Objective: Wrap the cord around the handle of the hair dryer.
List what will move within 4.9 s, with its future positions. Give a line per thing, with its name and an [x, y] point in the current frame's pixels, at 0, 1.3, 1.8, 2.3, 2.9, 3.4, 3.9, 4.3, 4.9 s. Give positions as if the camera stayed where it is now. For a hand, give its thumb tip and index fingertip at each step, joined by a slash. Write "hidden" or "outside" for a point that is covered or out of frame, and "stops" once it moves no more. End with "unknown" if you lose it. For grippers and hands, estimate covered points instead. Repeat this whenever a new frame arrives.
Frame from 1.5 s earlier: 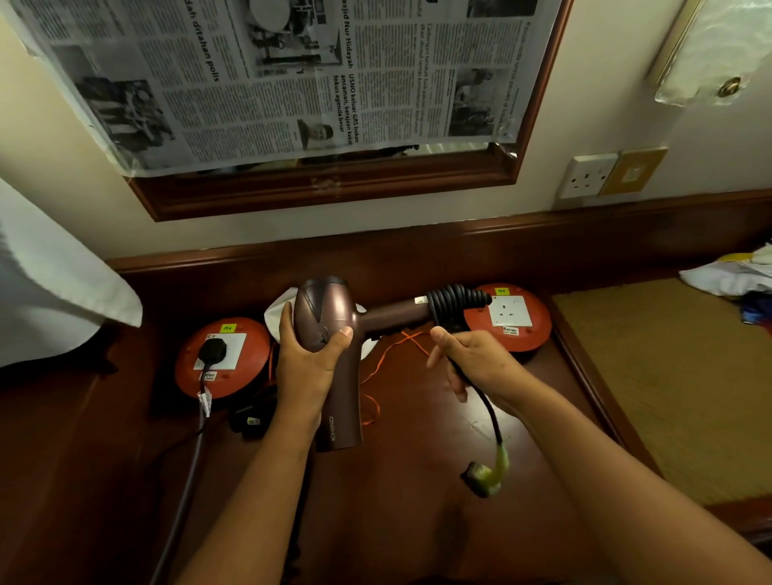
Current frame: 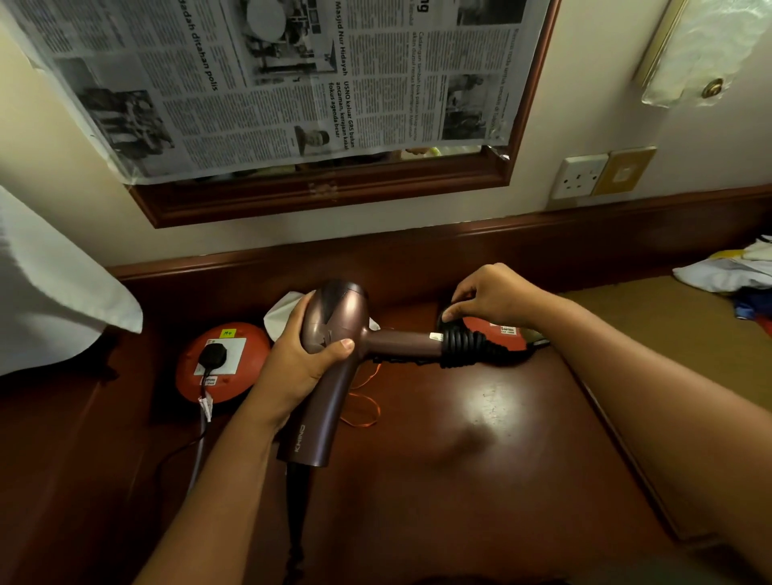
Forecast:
metallic purple hair dryer: [338, 356] [342, 345] [340, 345] [342, 355] [377, 392] [413, 430] [422, 448] stops
left hand: [359, 343]/[323, 288] [342, 331]/[301, 298] [342, 327]/[306, 292] [358, 345]/[320, 290] [391, 383]/[350, 331] [429, 431]/[388, 383] [436, 451]/[397, 406] [435, 448]/[396, 404] [415, 445]/[392, 417]
right hand: [441, 317]/[451, 316] [429, 359]/[412, 370] [431, 346]/[426, 350] [438, 322]/[434, 334] [429, 404]/[433, 339] [452, 448]/[456, 392] [458, 464]/[462, 414] [458, 462]/[461, 416] [458, 441]/[464, 409]

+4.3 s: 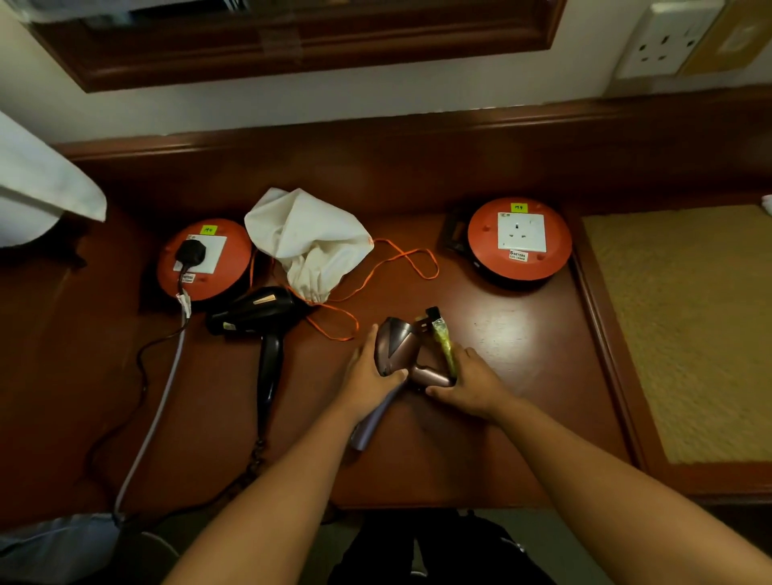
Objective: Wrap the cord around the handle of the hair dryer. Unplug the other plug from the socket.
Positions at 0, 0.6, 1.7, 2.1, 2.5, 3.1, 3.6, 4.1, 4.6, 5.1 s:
metallic purple hair dryer: [397, 368] [396, 367] [409, 346] stops
left hand: [405, 372]/[372, 323] [381, 369]/[363, 337] [174, 269]/[169, 244] [181, 254]/[178, 232] [185, 255]/[183, 235] [182, 255]/[180, 235] [184, 256]/[181, 235] [179, 267]/[180, 236] [184, 275]/[182, 239] [185, 274]/[182, 240]
right hand: [427, 390]/[442, 343] [425, 371]/[443, 338] [190, 278]/[211, 257] [200, 263]/[205, 242] [199, 262]/[208, 242] [207, 258]/[217, 247] [215, 252]/[218, 238] [185, 263]/[186, 232] stops

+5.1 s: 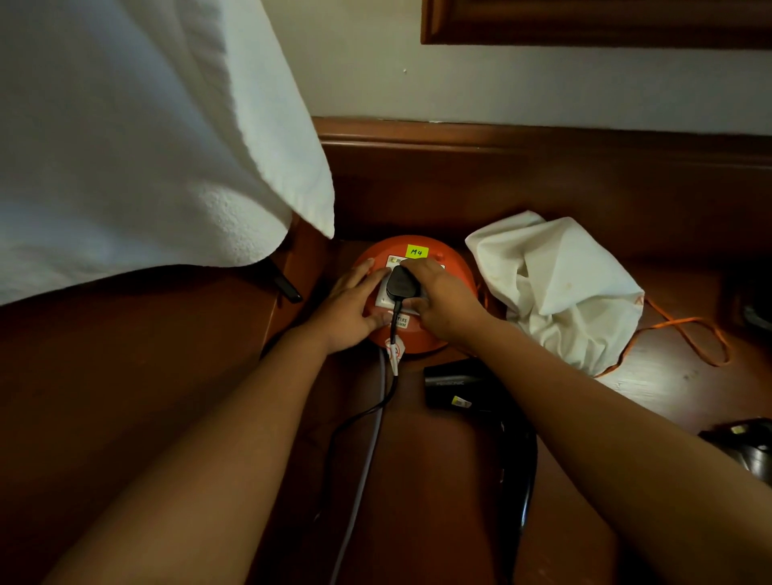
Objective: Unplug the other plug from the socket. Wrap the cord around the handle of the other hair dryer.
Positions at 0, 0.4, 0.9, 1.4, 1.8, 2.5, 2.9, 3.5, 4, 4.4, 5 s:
black hair dryer: [497, 403] [497, 403] [497, 403] [497, 403] [518, 418] [538, 427] [566, 435] [574, 447] [590, 420] [628, 333] [632, 369]
black plug with tagged cord: [402, 283] [402, 283] [408, 280] [402, 279] [400, 281] [405, 330] [406, 393] [419, 393] stops
left hand: [390, 313]/[385, 263] [389, 312]/[386, 262] [390, 312]/[386, 268] [391, 348]/[383, 322] [401, 389]/[381, 362] [419, 453]/[426, 439] [435, 518]/[437, 506] [491, 565]/[488, 509] [615, 463]/[574, 394] [688, 370]/[595, 319] outside
right hand: [406, 300]/[401, 257] [404, 297]/[402, 257] [412, 299]/[409, 255] [480, 353]/[489, 311] [507, 438]/[522, 361] [527, 450]/[553, 379] [560, 465]/[592, 403] [575, 549]/[595, 545] [626, 538]/[635, 516] outside outside

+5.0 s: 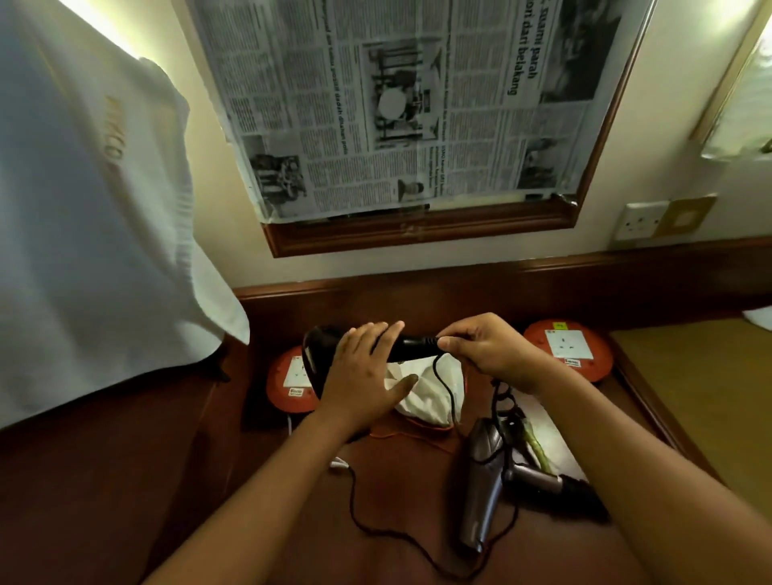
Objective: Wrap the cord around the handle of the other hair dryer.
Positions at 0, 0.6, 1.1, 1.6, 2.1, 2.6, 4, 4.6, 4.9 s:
black hair dryer: [338, 356] [331, 334] [360, 351] [372, 334] [353, 325] [342, 336] [357, 355] [347, 343] [357, 347]
left hand: [416, 371]/[397, 323] [436, 329]/[404, 312] [470, 330]/[422, 319] [476, 296]/[438, 304] [477, 312]/[435, 312] [475, 329]/[426, 318] [484, 326]/[442, 336] [482, 317]/[430, 317] [486, 310]/[438, 318]
right hand: [439, 340]/[433, 346] [514, 343]/[513, 339] [529, 320]/[528, 348] [518, 301]/[510, 326] [506, 305]/[489, 311] [509, 293]/[501, 293] [519, 322]/[497, 326] [527, 310]/[510, 305] [521, 328]/[509, 351]

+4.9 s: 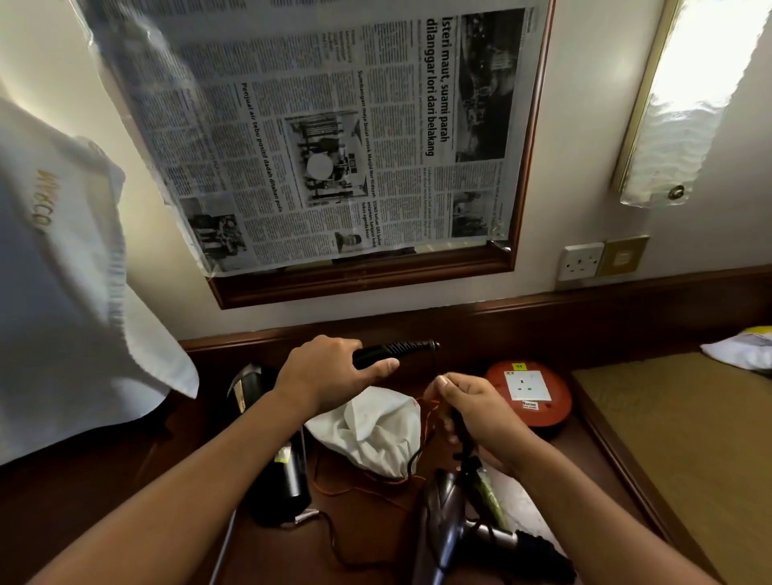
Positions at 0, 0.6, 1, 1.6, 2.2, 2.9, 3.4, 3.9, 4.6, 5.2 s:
black hair dryer: [263, 404] [255, 395] [248, 398] [254, 404] [255, 393] [250, 404] [257, 397] [267, 394] [291, 396] [328, 394]
left hand: [396, 361]/[356, 369] [396, 400]/[362, 381] [399, 387]/[353, 376] [391, 359]/[356, 364] [400, 396]/[361, 385] [401, 385]/[356, 379] [399, 367]/[358, 367] [413, 387]/[371, 384] [435, 390]/[393, 376] [464, 380]/[418, 373]
right hand: [436, 377]/[425, 401] [425, 369]/[426, 382] [424, 355]/[421, 359] [431, 377]/[427, 408] [438, 378]/[436, 385] [426, 373]/[422, 361] [437, 397]/[429, 410] [445, 387]/[439, 388] [465, 343]/[461, 347] [499, 407]/[487, 381]

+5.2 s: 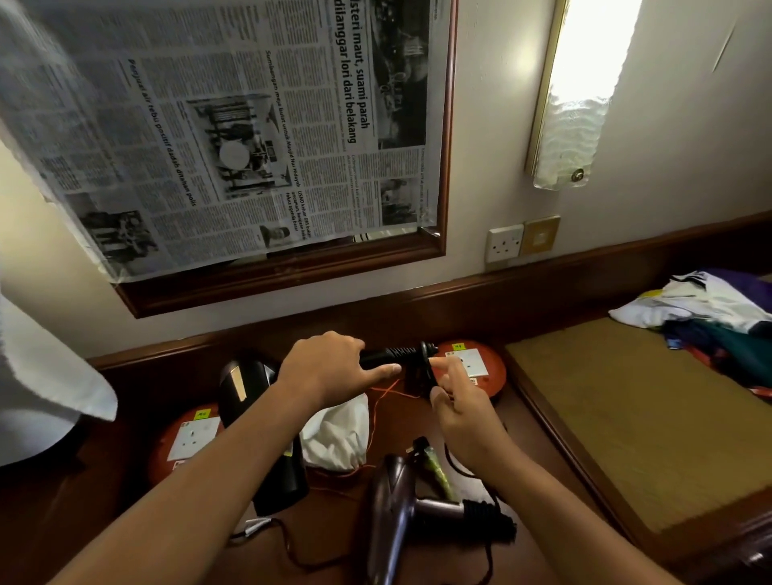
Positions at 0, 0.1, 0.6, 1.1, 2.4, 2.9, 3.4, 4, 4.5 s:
left hand: [398, 364]/[355, 363] [402, 365]/[358, 363] [403, 361]/[363, 358] [394, 384]/[367, 372] [375, 377]/[352, 366] [373, 383]/[355, 373] [370, 402]/[359, 386] [370, 391]/[353, 384] [370, 379]/[350, 372]
right hand: [433, 386]/[420, 363] [438, 388]/[426, 370] [432, 387]/[424, 397] [429, 377]/[427, 384] [420, 398]/[402, 399] [408, 387]/[397, 407] [419, 374]/[406, 379] [393, 352]/[399, 359] [399, 381]/[395, 401]

